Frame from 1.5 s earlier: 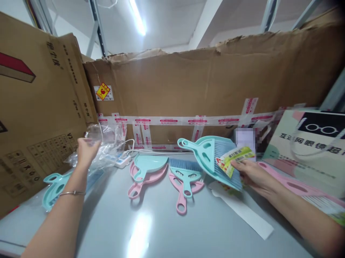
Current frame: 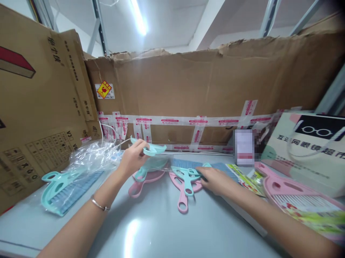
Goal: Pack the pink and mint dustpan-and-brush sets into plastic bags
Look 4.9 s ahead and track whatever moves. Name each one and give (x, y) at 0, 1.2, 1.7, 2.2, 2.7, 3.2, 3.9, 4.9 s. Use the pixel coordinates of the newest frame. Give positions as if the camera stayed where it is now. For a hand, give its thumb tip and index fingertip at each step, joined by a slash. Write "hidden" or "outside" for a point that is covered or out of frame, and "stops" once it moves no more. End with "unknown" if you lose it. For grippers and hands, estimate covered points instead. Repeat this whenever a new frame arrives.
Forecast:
mint dustpan: (151, 149) (157, 167) stops
mint brush with blue bristles: (195, 170) (181, 166) stops
clear plastic bag: (94, 156) (82, 101) (96, 143) (85, 160) stops
pink dustpan: (296, 199) (296, 199) (251, 184) (211, 170) (175, 159) (180, 161) (187, 165) (190, 162)
pink brush with white bristles: (296, 198) (296, 198) (250, 181) (209, 167) (174, 155) (179, 158) (185, 162) (189, 161)
green label card: (313, 217) (313, 217) (246, 188) (207, 171) (181, 160) (190, 170) (200, 175) (221, 177)
clear plastic bag: (303, 206) (303, 206) (246, 187) (208, 175) (180, 166) (183, 165) (176, 145) (108, 137)
left hand: (149, 152)/(149, 153) (84, 123)/(78, 119) (101, 146)/(101, 146) (144, 142)/(147, 136) (161, 153)/(153, 148) (164, 153)/(155, 165) (164, 154)/(161, 169) (178, 163)/(170, 152)
right hand: (203, 178)/(196, 173) (222, 164)/(214, 155) unknown

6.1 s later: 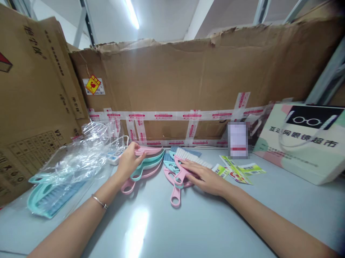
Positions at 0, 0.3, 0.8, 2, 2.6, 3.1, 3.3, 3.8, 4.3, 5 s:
pink dustpan: (148, 150) (148, 152) (144, 136) (183, 192) (186, 199) (190, 205) (191, 206) (199, 214) (199, 217) (198, 220)
pink brush with white bristles: (185, 162) (185, 164) (193, 157) (200, 185) (189, 195) (188, 198) (189, 199) (198, 207) (197, 209) (194, 211)
left hand: (145, 152)/(140, 150) (146, 153)/(141, 151) (138, 143)/(131, 144) (175, 156)/(179, 145) (179, 165)/(188, 168) (185, 174)/(185, 181) (184, 174)/(182, 184) (186, 178)/(183, 189) (184, 179)/(182, 191) (180, 175)/(180, 186)
right hand: (189, 176)/(179, 166) (187, 177)/(179, 166) (200, 161)/(193, 158) (201, 161)/(199, 168) (196, 172)/(193, 172) (190, 173)/(193, 174) (191, 173)/(194, 175) (194, 172)/(184, 171) (189, 173)/(184, 174) (185, 176)/(182, 179)

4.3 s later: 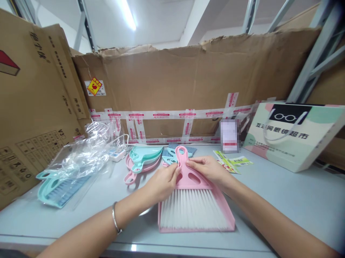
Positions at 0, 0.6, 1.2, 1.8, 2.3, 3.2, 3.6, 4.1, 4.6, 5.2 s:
pink dustpan: (193, 198) (192, 201) (191, 204) (192, 204) (190, 203) (176, 173) (176, 171) (178, 173) (176, 163) (187, 162)
pink brush with white bristles: (191, 192) (189, 194) (189, 196) (189, 196) (188, 195) (175, 168) (175, 165) (177, 162) (174, 155) (183, 153)
green label card: (215, 163) (215, 163) (215, 163) (215, 163) (215, 163) (210, 166) (225, 155) (181, 170) (180, 162) (189, 157)
left hand: (180, 168)/(179, 178) (177, 165)/(177, 175) (177, 163)/(174, 171) (177, 164)/(176, 172) (177, 162)/(176, 169) (167, 150)/(169, 156) (166, 149)/(168, 154) (168, 150)/(170, 154) (173, 160)/(167, 148) (145, 139)/(141, 141)
right hand: (184, 163)/(180, 165) (181, 166)/(179, 170) (181, 167)/(180, 175) (181, 169)/(178, 173) (181, 165)/(178, 170) (211, 158)/(216, 160) (234, 143)/(231, 148) (190, 159)/(194, 161) (199, 153)/(216, 147) (192, 156)/(192, 150)

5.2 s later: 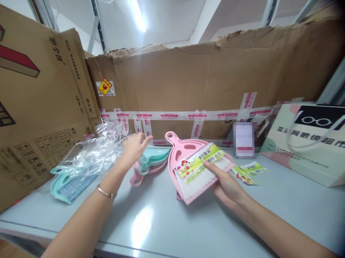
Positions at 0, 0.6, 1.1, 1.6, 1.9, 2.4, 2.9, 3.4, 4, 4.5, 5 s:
pink dustpan: (197, 166) (192, 175) (198, 170) (195, 171) (198, 165) (196, 164) (196, 162) outside outside outside outside
pink brush with white bristles: (192, 156) (187, 168) (194, 159) (192, 162) (194, 157) (191, 156) (192, 156) outside outside outside outside
green label card: (199, 162) (197, 169) (198, 167) (196, 173) (200, 168) (200, 168) (201, 172) outside outside outside outside
clear plastic bag: (111, 133) (158, 131) (182, 140) (182, 146) (186, 142) (184, 145) (188, 155) hidden outside hidden hidden
left hand: (152, 139)/(149, 141) (154, 143)/(158, 129) (177, 162)/(183, 151) (184, 170)/(191, 162) (177, 158)/(181, 147) (176, 152)/(181, 154) (191, 175)/(185, 158) outside outside outside outside
right hand: (203, 160)/(203, 154) (200, 164)/(198, 157) (201, 164)/(199, 156) (199, 167)/(196, 159) (204, 165)/(203, 155) (202, 166)/(203, 154) (204, 163)/(203, 153) outside outside outside outside

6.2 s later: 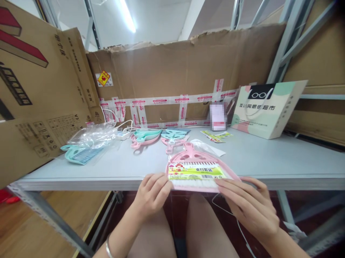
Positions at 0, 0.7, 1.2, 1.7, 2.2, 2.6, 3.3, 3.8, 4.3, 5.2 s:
green label card: (195, 171) (192, 164) (191, 168) (190, 167) (190, 166) (190, 167) (193, 171) (195, 168) (193, 171) (191, 172)
left hand: (166, 189)/(175, 188) (166, 182)/(172, 181) (155, 180)/(163, 179) (160, 179)/(166, 172) (158, 177)/(165, 170) (157, 178)/(164, 170) (161, 177)/(163, 172) (164, 182)/(170, 176) (164, 193)/(169, 192) (175, 196)/(170, 190)
right hand: (227, 192)/(216, 192) (227, 176)/(216, 177) (238, 191)/(226, 189) (235, 185)/(225, 181) (220, 186)/(219, 161) (219, 187)/(214, 163) (222, 181)/(217, 168) (227, 181)/(225, 167) (223, 182)/(226, 175) (224, 190)/(217, 188)

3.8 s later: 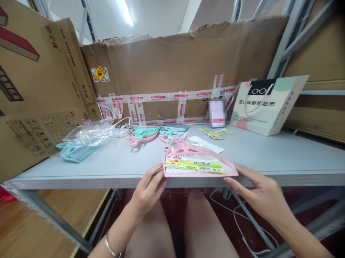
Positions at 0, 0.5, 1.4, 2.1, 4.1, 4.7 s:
pink dustpan: (194, 161) (193, 162) (190, 164) (189, 163) (265, 144) (267, 143)
pink brush with white bristles: (191, 155) (190, 156) (188, 158) (187, 158) (261, 141) (264, 139)
green label card: (194, 165) (191, 167) (189, 169) (189, 171) (270, 146) (274, 146)
clear plastic bag: (193, 161) (192, 162) (190, 166) (189, 163) (265, 145) (267, 144)
left hand: (162, 179)/(168, 173) (162, 190)/(167, 189) (173, 192)/(168, 187) (166, 173)/(166, 176) (169, 177)/(170, 168) (162, 151)/(166, 148)
right hand: (226, 178)/(224, 164) (222, 178)/(225, 172) (222, 186)/(215, 184) (215, 176)/(208, 171) (292, 142)/(287, 138) (293, 141)/(291, 140)

